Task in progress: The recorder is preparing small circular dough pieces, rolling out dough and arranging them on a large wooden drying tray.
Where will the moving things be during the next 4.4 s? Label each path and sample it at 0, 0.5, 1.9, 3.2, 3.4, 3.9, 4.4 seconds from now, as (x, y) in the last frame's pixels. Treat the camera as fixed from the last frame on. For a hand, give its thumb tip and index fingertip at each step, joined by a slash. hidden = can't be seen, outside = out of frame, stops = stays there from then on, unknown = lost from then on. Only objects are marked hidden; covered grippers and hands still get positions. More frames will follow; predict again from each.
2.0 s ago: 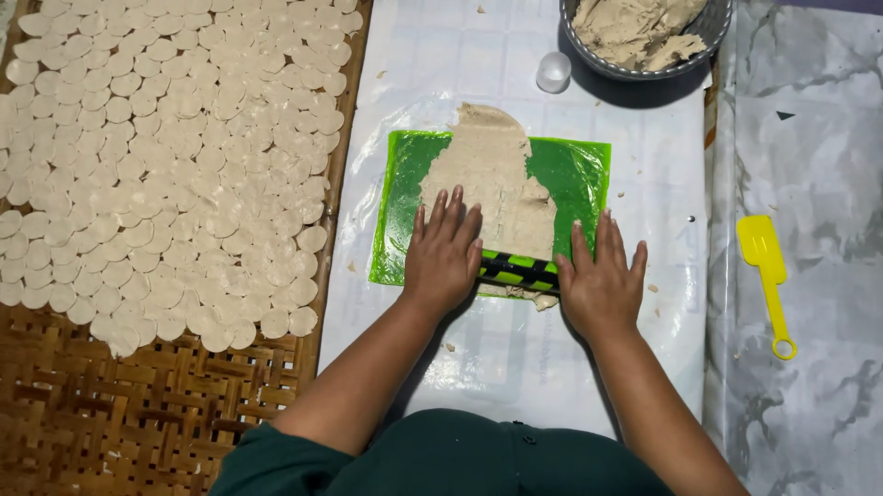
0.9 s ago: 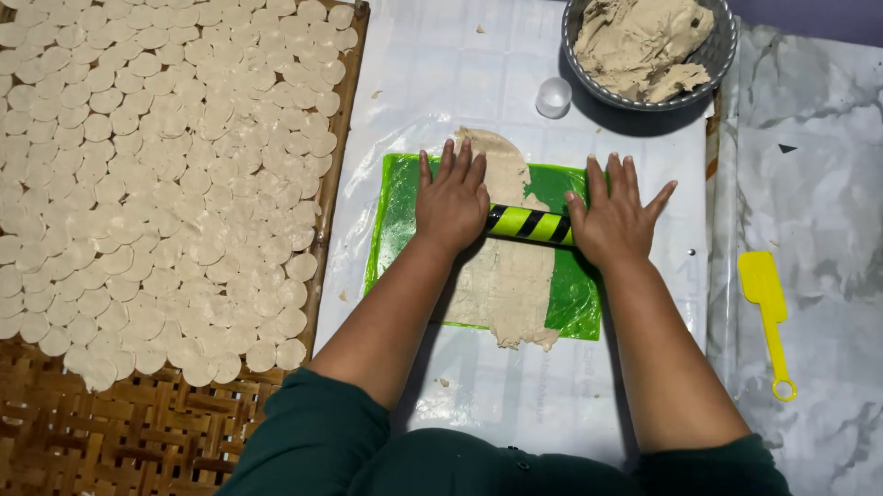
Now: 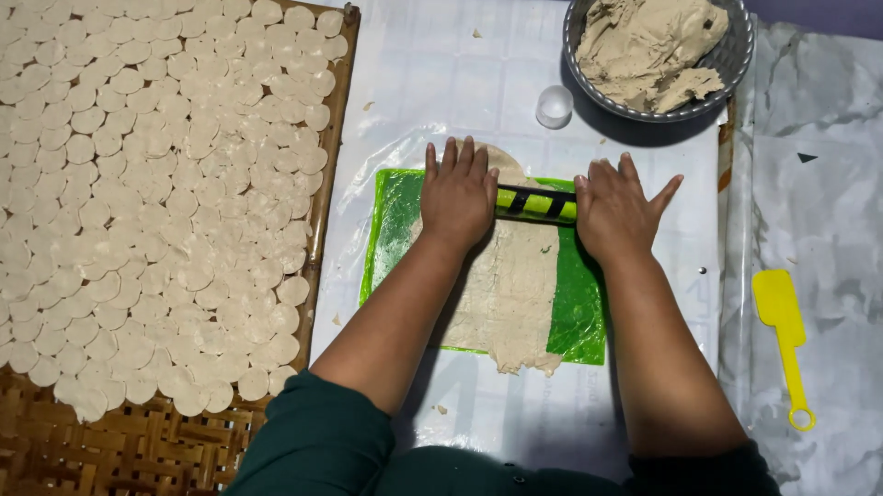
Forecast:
green and black striped rolling pin: (535, 205) (535, 223) (540, 208) (521, 257) (526, 263) (528, 313) (514, 266)
left hand: (495, 173)/(479, 147) (491, 202)/(479, 165) (497, 174)/(478, 127) (481, 267)/(474, 227) (497, 219)/(481, 195) (485, 314)/(478, 266) (473, 236)/(463, 193)
right hand: (580, 179)/(593, 167) (562, 232)/(589, 192) (548, 230)/(578, 191) (543, 284)/(558, 245) (560, 229)/(576, 198) (544, 330)/(572, 282) (541, 238)/(564, 197)

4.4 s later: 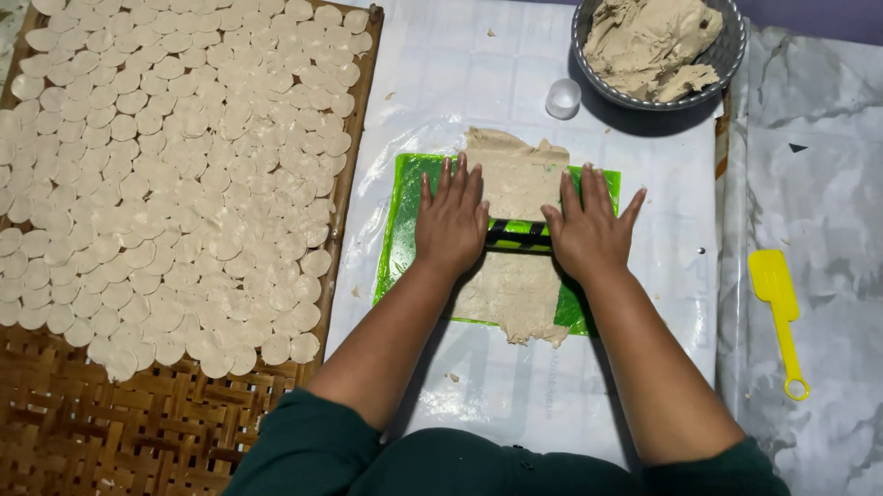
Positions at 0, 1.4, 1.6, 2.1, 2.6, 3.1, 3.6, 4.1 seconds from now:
green and black striped rolling pin: (521, 236) (514, 297) (509, 319) (512, 361) (485, 246) stops
yellow plastic spatula: (781, 317) (781, 317) (781, 317) (776, 328) (784, 304) (552, 322) (633, 337) (682, 371)
trimmed dough scrap: hidden hidden hidden hidden hidden (513, 353) (529, 351) (544, 316)
left hand: (484, 203)/(475, 165) (475, 264)/(467, 224) (473, 302)/(466, 261) (446, 367)/(459, 340) (441, 282)/(433, 247) (439, 290)/(432, 257) (511, 378)/(505, 352) (535, 322)/(538, 310)
right hand: (547, 207)/(569, 171) (548, 277)/(556, 246) (535, 317)/(559, 276) (721, 319)/(756, 290) (784, 336)/(792, 330) (533, 345)/(535, 336) (616, 360)/(610, 348) (675, 390)/(679, 382)

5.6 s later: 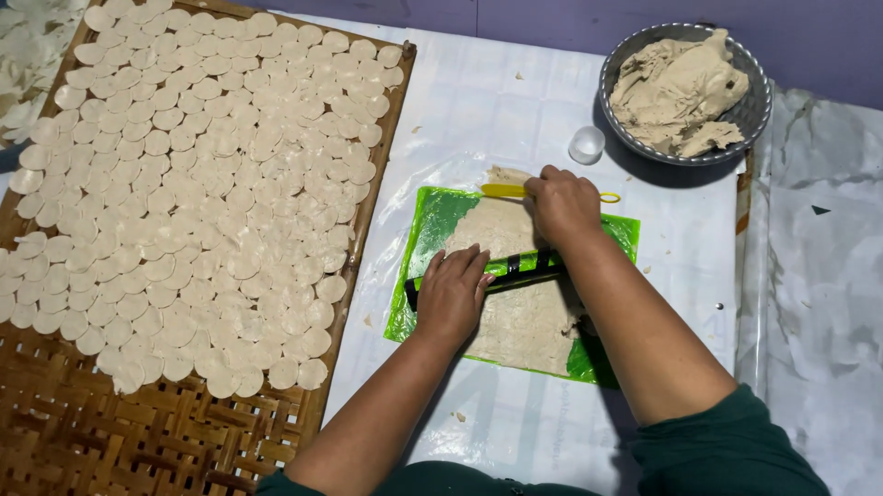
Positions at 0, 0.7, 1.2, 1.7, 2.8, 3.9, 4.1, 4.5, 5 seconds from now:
green and black striped rolling pin: (497, 273) (507, 267) (507, 267) (507, 267) (507, 267) (525, 262) (559, 314) (568, 319) (574, 275)
yellow plastic spatula: (545, 193) (651, 208) (601, 189) (587, 193) (608, 346) (839, 425) stops
trimmed dough strip: (506, 176) (537, 178) (518, 176) (525, 170) (596, 261) stops
left hand: (491, 277)/(485, 255) (490, 185)/(489, 157) (516, 172)/(502, 157) (518, 164)/(506, 155) (534, 294)/(530, 287) (490, 299)/(482, 258) (543, 340)/(549, 298) (561, 330)/(554, 284) (563, 220)/(547, 176)
right hand: (527, 201)/(529, 194) (626, 205)/(644, 207) (574, 185)/(595, 187) (566, 186)/(576, 190) (614, 374)/(596, 325) (773, 392)/(808, 366) (633, 375)/(646, 318) (606, 345)/(636, 307) (624, 227)/(649, 198)

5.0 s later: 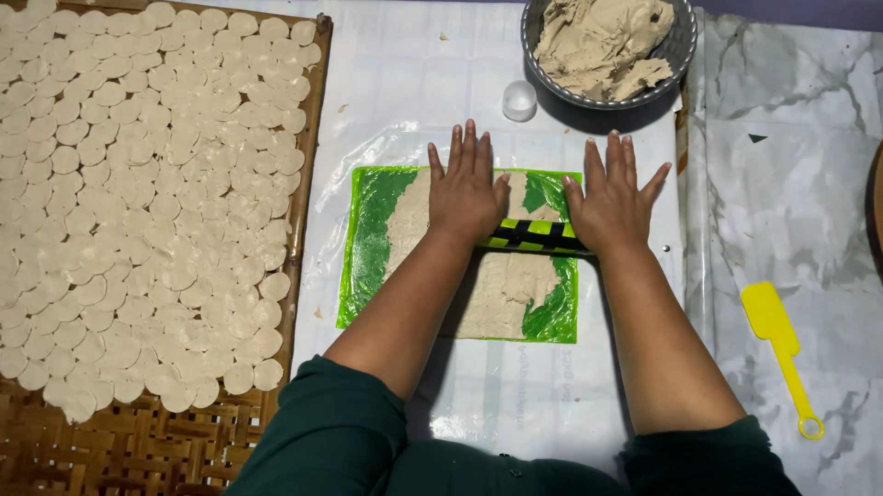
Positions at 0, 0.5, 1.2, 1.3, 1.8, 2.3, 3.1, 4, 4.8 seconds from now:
green and black striped rolling pin: (531, 236) (529, 272) (528, 273) (525, 259) (529, 258) (536, 260) (538, 199) (534, 213) (541, 187)
left hand: (506, 180)/(485, 135) (500, 258)/(482, 214) (496, 285)/(480, 241) (497, 257)/(480, 219) (500, 257)/(482, 220) (511, 285)/(504, 242) (508, 161)/(488, 127) (502, 211)/(486, 163) (484, 195)/(490, 154)
right hand: (569, 180)/(594, 145) (563, 262)/(581, 226) (557, 284)/(593, 238) (557, 253)/(587, 214) (582, 220)/(580, 212) (572, 264)/(585, 245) (566, 157)/(588, 134) (552, 218)/(594, 175) (568, 209)/(570, 167)

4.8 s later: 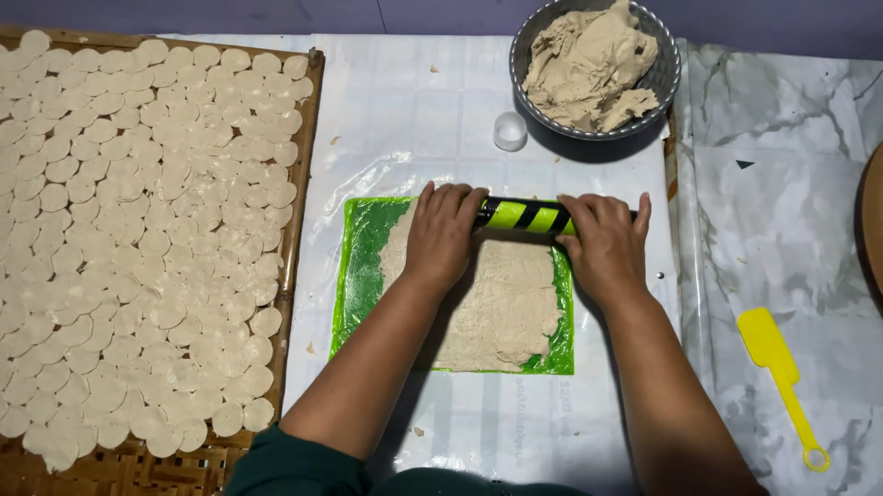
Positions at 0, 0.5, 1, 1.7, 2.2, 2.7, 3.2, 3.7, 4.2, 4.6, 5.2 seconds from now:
green and black striped rolling pin: (534, 216) (530, 189) (531, 228) (527, 189) (502, 261) (522, 313) (512, 366) (507, 405) (519, 363) (518, 375) (515, 405)
left hand: (477, 228)/(482, 188) (468, 201)/(480, 172) (486, 222)/(481, 184) (493, 137)/(478, 102) (426, 195)/(398, 150) (476, 277)/(464, 229) (468, 377)/(458, 331) (446, 426)/(449, 389) (479, 329)/(462, 305) (478, 340)/(467, 293) (477, 405)/(465, 354)
right hand: (561, 240)/(562, 199) (561, 216)/(557, 183) (554, 233)/(579, 199) (545, 214)/(570, 179) (561, 297)/(573, 255) (561, 271)/(568, 237) (553, 369)/(573, 327) (578, 436)/(571, 393) (563, 361)/(575, 319) (558, 346)/(566, 308) (548, 406)/(575, 358)

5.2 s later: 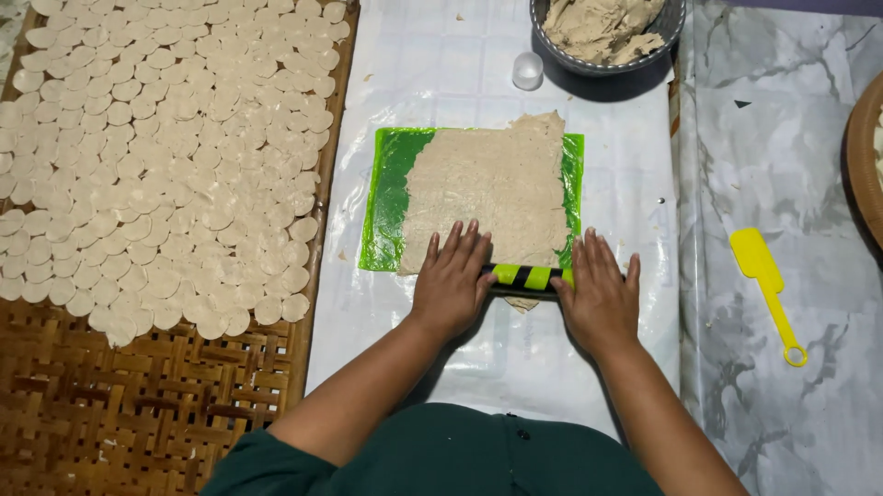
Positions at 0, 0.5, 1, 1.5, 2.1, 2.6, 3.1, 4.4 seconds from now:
green and black striped rolling pin: (526, 280) (528, 273) (527, 250) (495, 173) (490, 182) (490, 182) (490, 182) (498, 174)
yellow plastic spatula: (768, 291) (768, 291) (770, 291) (660, 256) (541, 285) (627, 296) (687, 320) (570, 114)
trimmed dough scrap: hidden hidden hidden hidden (513, 296) (529, 291) (545, 268) (561, 243)
left hand: (493, 276)/(484, 233) (495, 270)/(486, 224) (471, 268)/(478, 233) (454, 211)/(439, 165) (472, 289)/(467, 276) (527, 314)/(516, 288) (534, 263)/(532, 259) (468, 198)/(482, 157)
right hand: (554, 280)/(579, 239) (559, 272)/(576, 233) (756, 313)/(776, 284) (656, 264)/(652, 248) (524, 286)/(522, 276) (610, 300)/(607, 289) (682, 320)/(681, 312) (558, 108)/(562, 102)

